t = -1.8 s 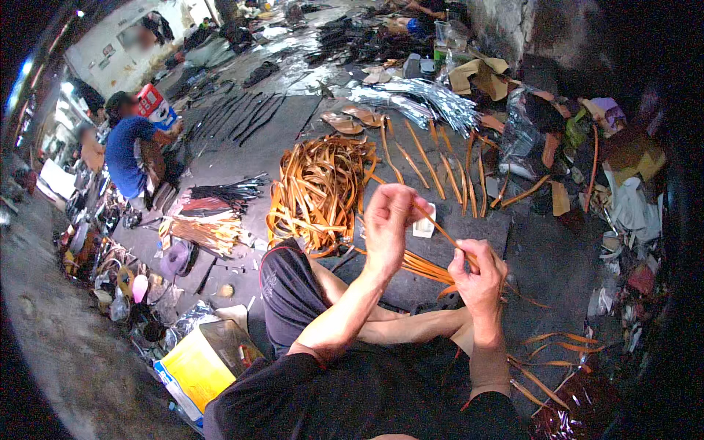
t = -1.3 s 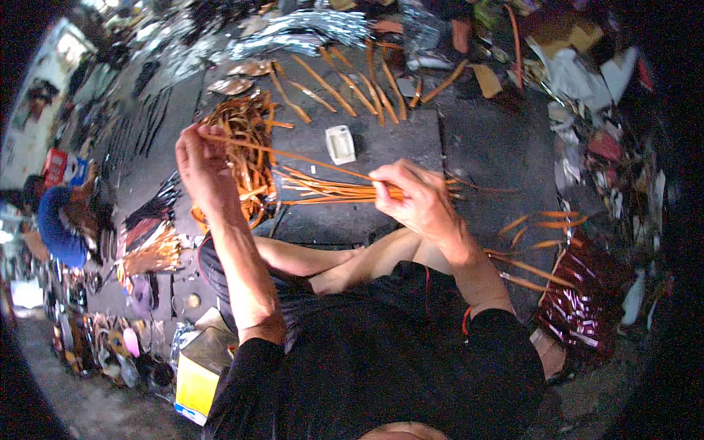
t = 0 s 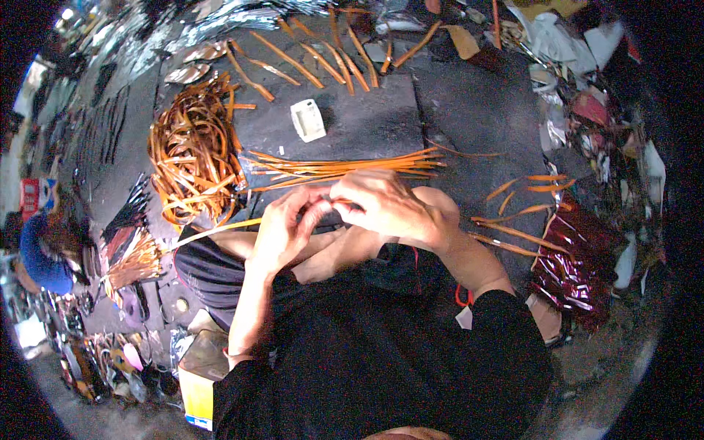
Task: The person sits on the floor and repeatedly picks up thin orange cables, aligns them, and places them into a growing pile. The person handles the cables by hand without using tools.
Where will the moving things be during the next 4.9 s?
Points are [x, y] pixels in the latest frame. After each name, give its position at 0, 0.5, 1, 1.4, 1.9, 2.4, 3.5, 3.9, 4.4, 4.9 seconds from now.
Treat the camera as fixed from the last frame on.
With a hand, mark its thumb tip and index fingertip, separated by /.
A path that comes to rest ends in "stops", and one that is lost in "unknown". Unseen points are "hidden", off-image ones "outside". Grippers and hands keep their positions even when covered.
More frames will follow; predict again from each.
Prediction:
thin orange strip: [303, 213] [310, 200] [336, 195] [363, 173] hidden hidden hidden hidden hidden hidden
thin orange strip: [418, 46] [418, 46] [418, 46] [418, 46] [418, 46] [435, 40] [396, 177] [370, 174] [369, 172] [334, 158]
left hand: [326, 211]/[323, 191] [338, 198]/[336, 187] [348, 202]/[345, 195] [313, 188]/[311, 184] [283, 185]/[276, 166] [278, 196]/[276, 183] [344, 164]/[345, 165] [316, 166]/[322, 148] [302, 153]/[309, 151] [194, 146]/[205, 138]
right hand: [342, 208]/[339, 195] [359, 200]/[358, 185] [372, 199]/[371, 194] [418, 173]/[418, 171] [458, 131]/[459, 120] [401, 66]/[396, 64] [365, 183]/[366, 161] [338, 175]/[340, 153] [331, 165]/[338, 156] [346, 167]/[351, 154]

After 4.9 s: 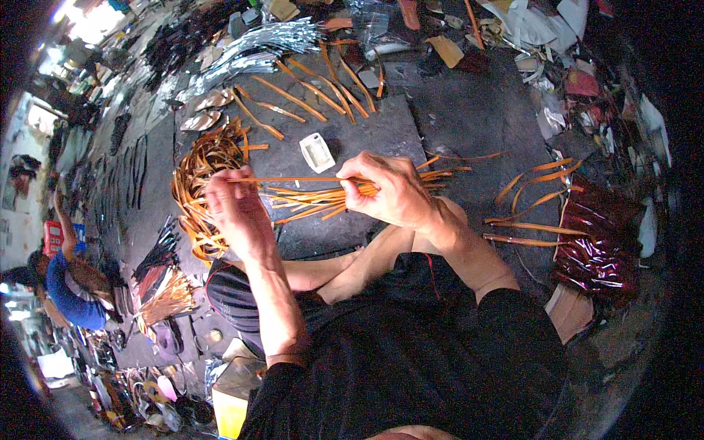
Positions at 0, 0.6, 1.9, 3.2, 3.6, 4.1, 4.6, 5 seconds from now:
thin orange strip: [330, 179] [300, 193] [323, 188] [300, 209] [306, 181] [314, 175] [361, 169] [361, 169]
left hand: [215, 185]/[224, 177] [147, 216]/[153, 207] [237, 184]/[243, 183] [298, 210]/[298, 204] [207, 188]/[213, 188] [253, 167]/[251, 156] [322, 211]/[326, 208] [309, 214]/[312, 210]
right hand: [346, 187]/[347, 175] [364, 198]/[364, 189] [387, 183]/[386, 155] [315, 215]/[316, 207] [406, 177]/[407, 174] [356, 196]/[341, 146] [388, 99]/[386, 95] [381, 74]/[378, 72]

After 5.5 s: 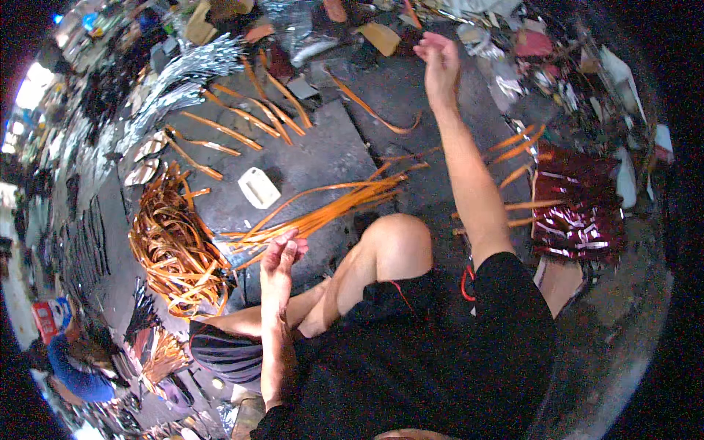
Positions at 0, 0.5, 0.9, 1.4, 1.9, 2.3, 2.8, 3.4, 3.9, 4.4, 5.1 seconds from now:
thin orange strip: [372, 113] [368, 105] [342, 178] [302, 207] [313, 214] [299, 219] [288, 234] [267, 244] [257, 240] [257, 244] [291, 291]
left hand: [293, 243]/[296, 232] [282, 268]/[284, 256] [305, 172]/[336, 152] [312, 212]/[325, 198] [286, 226]/[291, 226] [255, 240]/[254, 226] [215, 260]/[223, 248] [143, 284]/[144, 269] [111, 293]/[114, 281] [105, 290]/[110, 280] [307, 306]/[295, 284]
right hand: [430, 43]/[426, 35] [420, 127]/[420, 116] [371, 185]/[369, 187] [340, 214]/[329, 201] [298, 247]/[284, 212] [281, 247]/[276, 229] [261, 263]/[261, 248] [293, 262]/[289, 254] [327, 246]/[325, 239] [346, 250]/[346, 240] [312, 292]/[314, 289]

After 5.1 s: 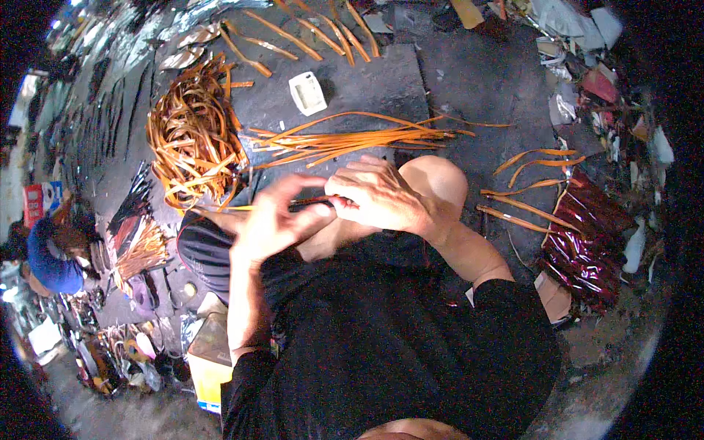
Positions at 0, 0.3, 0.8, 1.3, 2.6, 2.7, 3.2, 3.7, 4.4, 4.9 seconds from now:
thin orange strip: [308, 200] [348, 183] [365, 177] [369, 171] [371, 129] hidden hidden hidden hidden hidden
thin orange strip: [363, 26] [363, 26] [363, 26] [363, 26] [363, 26] [363, 26] [363, 26] [435, 60] [349, 128] [316, 137]
left hand: [328, 213]/[323, 187] [343, 188]/[342, 179] [343, 186]/[346, 176] [367, 172]/[363, 161] [271, 151]/[265, 138] [292, 160]/[276, 131] [287, 181]/[281, 166] [352, 117]/[355, 98] [304, 126]/[308, 107] [215, 135]/[226, 119]
right hand: [338, 200]/[343, 196] [358, 186]/[361, 176] [387, 182]/[394, 170] [392, 175]/[393, 168] [467, 114]/[466, 110] [445, 92]/[444, 84] [377, 46]/[369, 44] [436, 60]/[430, 54] [329, 137]/[330, 117] [328, 146]/[336, 135]

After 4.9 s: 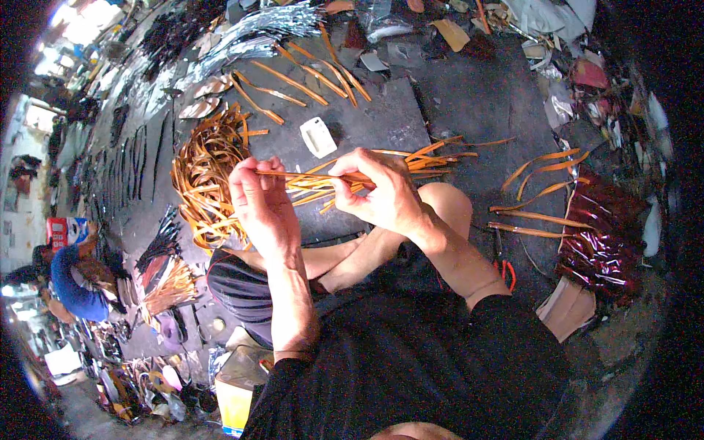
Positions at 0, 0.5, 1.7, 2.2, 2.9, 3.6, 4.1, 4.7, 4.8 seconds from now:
thin orange strip: [324, 176] [312, 190] [308, 199] [364, 191] [372, 193] [380, 193] [381, 195] [368, 164] [367, 169]
left hand: [240, 179]/[249, 165] [165, 199]/[173, 186] [183, 209]/[179, 212] [364, 198]/[362, 192] [363, 203]/[363, 194] [358, 203]/[356, 199] [371, 202]/[369, 196] [296, 190]/[295, 186] [305, 194]/[306, 187]
right hand: [335, 183]/[340, 173] [361, 194]/[362, 186] [404, 191]/[400, 185] [419, 181]/[413, 161] [386, 198]/[384, 191] [404, 194]/[406, 188] [393, 200]/[393, 193] [440, 147]/[442, 141] [438, 159]/[433, 146]

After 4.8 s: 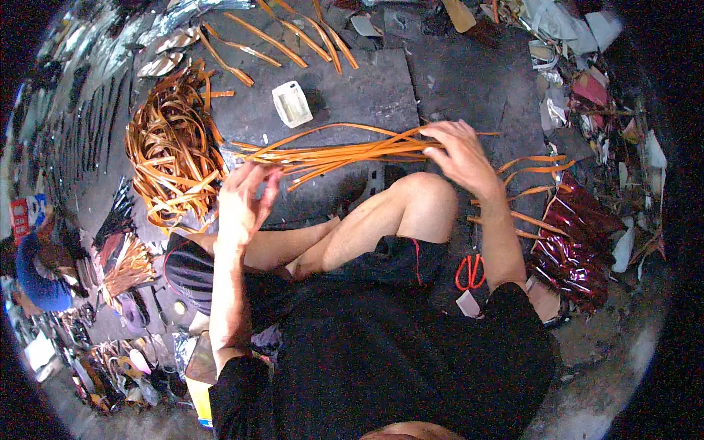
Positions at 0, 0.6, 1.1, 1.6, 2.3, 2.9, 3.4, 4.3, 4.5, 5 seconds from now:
thin orange strip: [352, 154] [311, 183] [337, 145] hidden hidden hidden hidden hidden hidden hidden
thin orange strip: [333, 35] [333, 35] [333, 35] [334, 28] outside [414, 166] [377, 168] [311, 172] [297, 175] [283, 166]
left hand: [274, 177]/[275, 168] [275, 191]/[274, 186] [229, 181]/[229, 172] [279, 191]/[272, 167] [281, 195]/[276, 179] [350, 128]/[346, 118] [307, 147]/[313, 130] [124, 182]/[130, 162] [107, 191]/[114, 174] [87, 200]/[91, 188]
right hand: [431, 147]/[427, 132] [331, 183]/[330, 176] [436, 133]/[437, 125] [356, 70]/[360, 67] [503, 4]/outside [364, 152]/[366, 125] [340, 157]/[351, 141] [364, 171]/[371, 161] [367, 178]/[374, 170] [395, 175]/[401, 168]

